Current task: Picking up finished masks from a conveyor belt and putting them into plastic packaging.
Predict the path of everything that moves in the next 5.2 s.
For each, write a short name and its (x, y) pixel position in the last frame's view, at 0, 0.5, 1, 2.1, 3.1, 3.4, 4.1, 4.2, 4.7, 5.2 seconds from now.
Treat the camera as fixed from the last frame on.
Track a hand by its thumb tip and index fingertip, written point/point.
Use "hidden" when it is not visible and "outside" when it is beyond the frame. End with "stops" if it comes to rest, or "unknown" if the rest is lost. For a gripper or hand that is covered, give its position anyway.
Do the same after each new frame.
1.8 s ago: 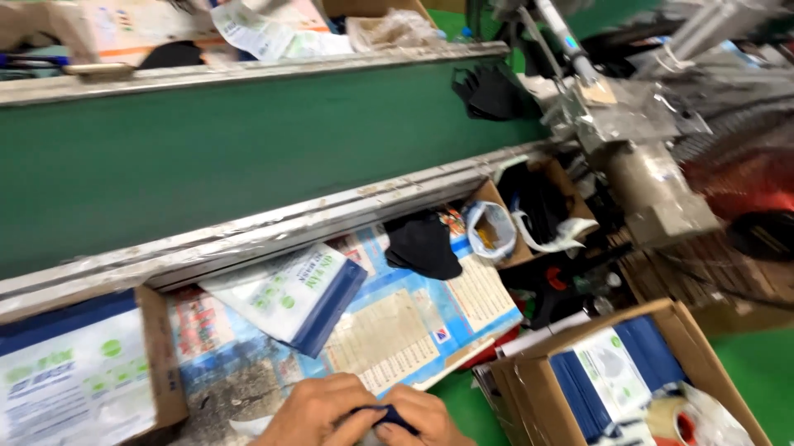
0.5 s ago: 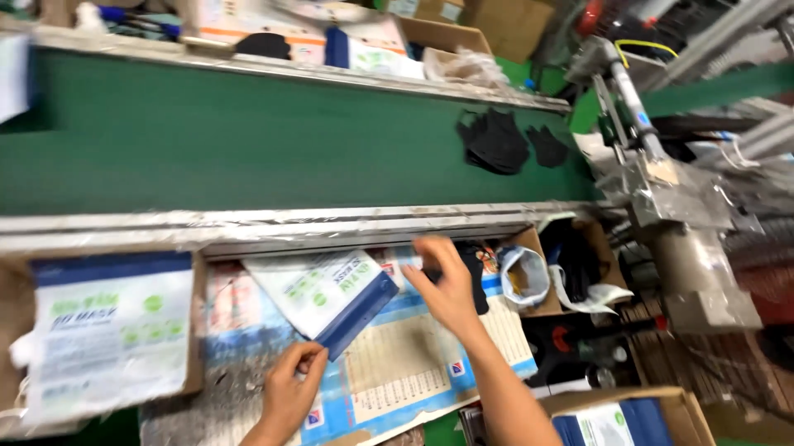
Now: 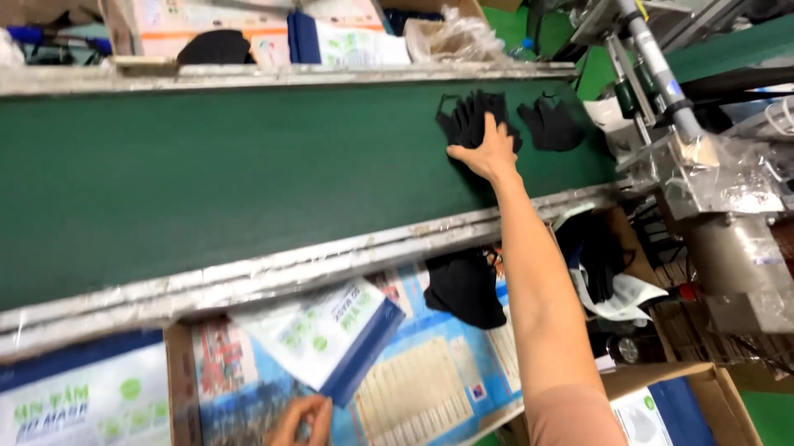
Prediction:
stack of black masks: (479, 124) (411, 220) (360, 395) outside (412, 400) (422, 440) hidden hidden hidden hidden
white and blue mask pouch: (325, 332) (325, 332) (325, 332) (325, 332) (336, 347) (354, 382) outside outside outside outside
left hand: (325, 402)/(318, 401) (330, 383)/(323, 378) (356, 415)/(342, 376) outside/(395, 439) (358, 385)/(353, 387) (396, 440)/(380, 412) outside outside outside outside
right hand: (451, 156)/(485, 112) (452, 224)/(439, 197) (396, 427)/(399, 348) outside/(383, 426) (388, 405)/(392, 383) (397, 421)/(391, 409) outside outside outside outside

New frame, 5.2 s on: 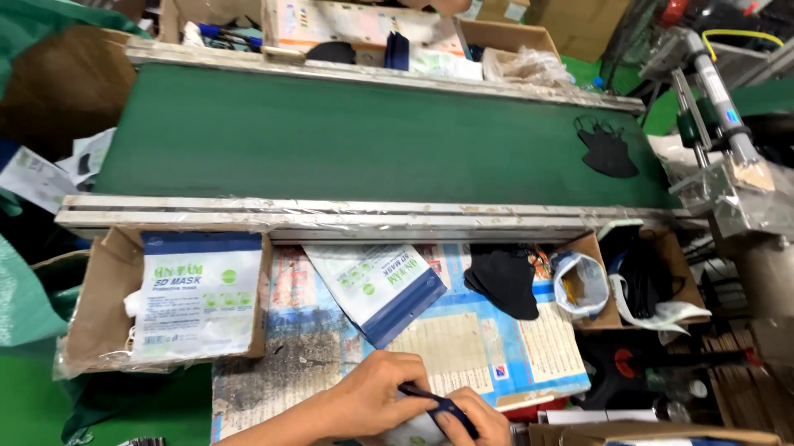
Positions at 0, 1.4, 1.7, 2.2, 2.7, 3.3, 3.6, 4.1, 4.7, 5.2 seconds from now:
white and blue mask pouch: (416, 424) (270, 101) (270, 101) (270, 101) (270, 101) (270, 101) (270, 101) (270, 101) hidden hidden
stack of black masks: (607, 151) (607, 151) (607, 151) (607, 151) (607, 151) (607, 151) (607, 151) (607, 151) (607, 151) (545, 132)
left hand: (426, 400)/(420, 388) (450, 365)/(448, 361) (452, 366)/(450, 362) (451, 368)/(448, 364) (451, 366)/(447, 364) (451, 365)/(447, 364) (451, 366)/(447, 364) (451, 365)/(446, 364) (447, 366)/(446, 362) (436, 330)/(433, 320)
right hand: (444, 410)/(445, 408) (458, 298)/(462, 299) (462, 297)/(468, 295) (461, 300)/(464, 301) (460, 298)/(462, 299) (460, 298)/(462, 299) (459, 298)/(462, 298) (459, 299)/(465, 296) (435, 257)/(445, 240) (527, 157)/(558, 134)

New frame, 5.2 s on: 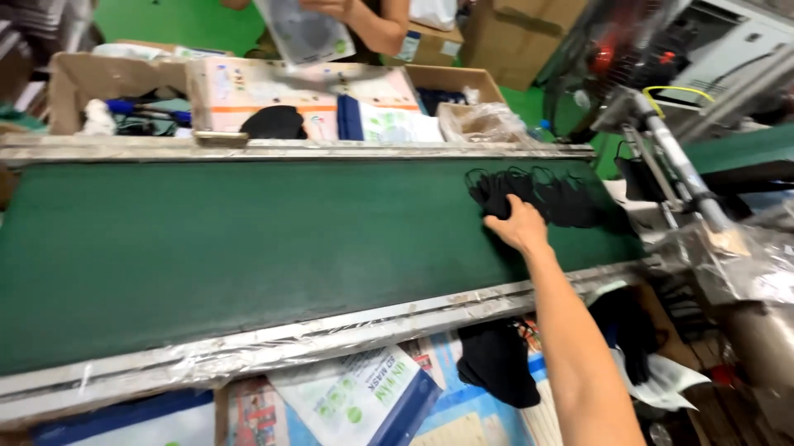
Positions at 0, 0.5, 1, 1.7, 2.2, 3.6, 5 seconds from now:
stack of black masks: (502, 195) (452, 257) outside outside outside outside hidden
white and blue mask pouch: (360, 396) (360, 396) (360, 396) (360, 396) (360, 396) (333, 410) outside
left hand: (424, 435)/(418, 422) (417, 430)/(411, 390) outside outside outside outside outside
right hand: (488, 221)/(514, 192) (479, 286)/(475, 261) outside outside outside outside outside

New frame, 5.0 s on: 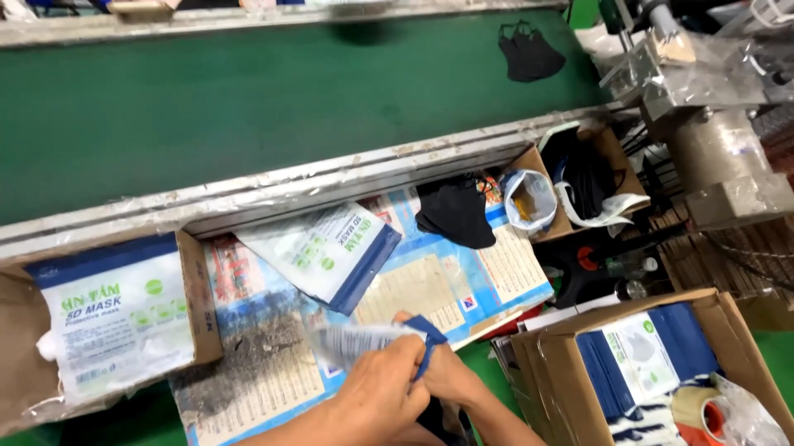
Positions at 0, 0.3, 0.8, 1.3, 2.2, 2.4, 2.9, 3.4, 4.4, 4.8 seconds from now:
white and blue mask pouch: (370, 343) (394, 387) (396, 390) (392, 387) (152, 193) (96, 155) (96, 155) (96, 155) (96, 155) hidden
left hand: (412, 371)/(409, 354) (405, 384)/(395, 354) (399, 381)/(388, 380) (398, 370)/(390, 365) (123, 249)/(136, 254) (302, 286)/(300, 280) (411, 326)/(407, 323) (413, 322)/(409, 322) (414, 322)/(410, 320) (419, 331)/(413, 331)
right hand: (400, 367)/(398, 330) (414, 378)/(419, 353) (429, 375)/(420, 344) (412, 372)/(413, 362) (457, 317)/(453, 330) (416, 280)/(413, 279) (352, 141)/(367, 114) (359, 141)/(375, 112) (357, 146)/(369, 115) (391, 121)/(406, 69)

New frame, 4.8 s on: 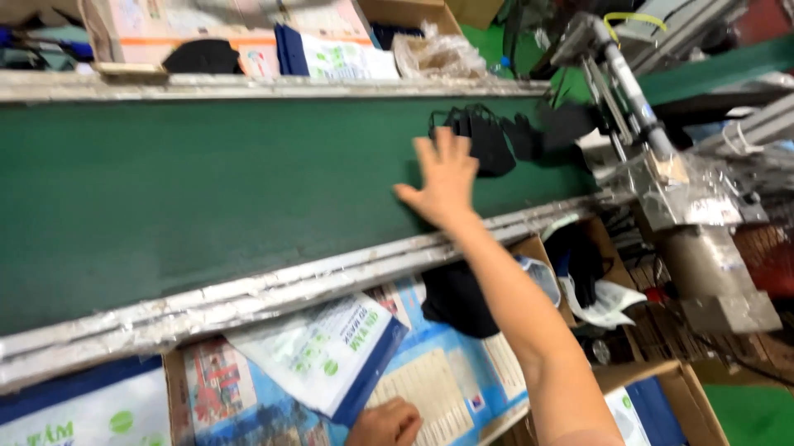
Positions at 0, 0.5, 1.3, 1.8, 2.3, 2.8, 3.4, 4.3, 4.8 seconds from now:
stack of black masks: (479, 141) (441, 137) (393, 436) outside outside (465, 367) (452, 374) (436, 414) outside
white and blue mask pouch: (323, 353) (323, 353) (323, 353) (323, 353) (323, 353) (325, 347) (311, 342) (349, 379) outside
left hand: (416, 419)/(409, 420) (411, 416)/(403, 418) outside/(371, 420) outside outside (374, 396)/(376, 380) (368, 395)/(365, 386) (391, 407)/(386, 405) outside
right hand: (400, 192)/(421, 142) (456, 156)/(455, 140) outside/(402, 406) outside/(410, 428) outside/(385, 430) (431, 367)/(422, 359) (415, 382)/(413, 373) (398, 424)/(392, 407) outside/(421, 423)

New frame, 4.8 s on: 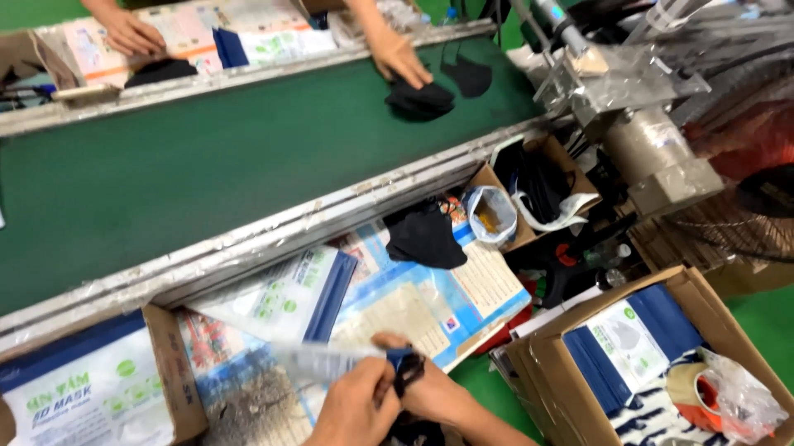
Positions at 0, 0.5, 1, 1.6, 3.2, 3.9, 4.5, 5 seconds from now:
white and blue mask pouch: (333, 363) (394, 418) (380, 419) (366, 419) (26, 238) (26, 238) (26, 238) hidden
left hand: (387, 382)/(383, 370) (404, 401)/(395, 357) (387, 395)/(386, 386) (378, 398)/(369, 392) (360, 365)/(358, 363) (359, 365)/(358, 363) (367, 359)/(364, 352) (375, 346)/(373, 342)
right hand: (385, 373)/(383, 339) (390, 417)/(394, 407) (396, 400)/(401, 392) (392, 405)/(394, 397) outside/(288, 420) (493, 201)/(513, 167) (338, 315)/(330, 286) (280, 239)/(266, 197)

